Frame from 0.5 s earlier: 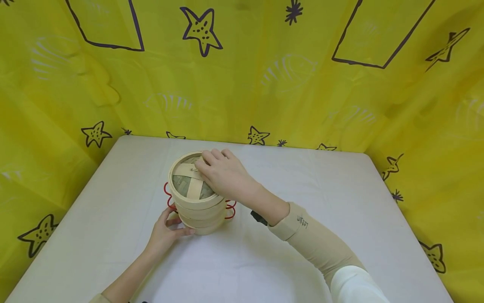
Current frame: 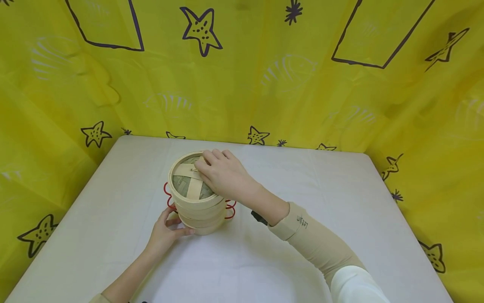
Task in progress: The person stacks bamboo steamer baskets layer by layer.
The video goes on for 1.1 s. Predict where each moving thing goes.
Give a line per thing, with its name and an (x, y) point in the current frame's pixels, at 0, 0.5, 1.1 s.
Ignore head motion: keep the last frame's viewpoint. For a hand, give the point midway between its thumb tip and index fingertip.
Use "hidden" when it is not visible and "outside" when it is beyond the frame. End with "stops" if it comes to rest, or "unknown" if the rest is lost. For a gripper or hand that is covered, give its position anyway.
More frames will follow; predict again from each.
right hand: (203, 171) (203, 171) (213, 166)

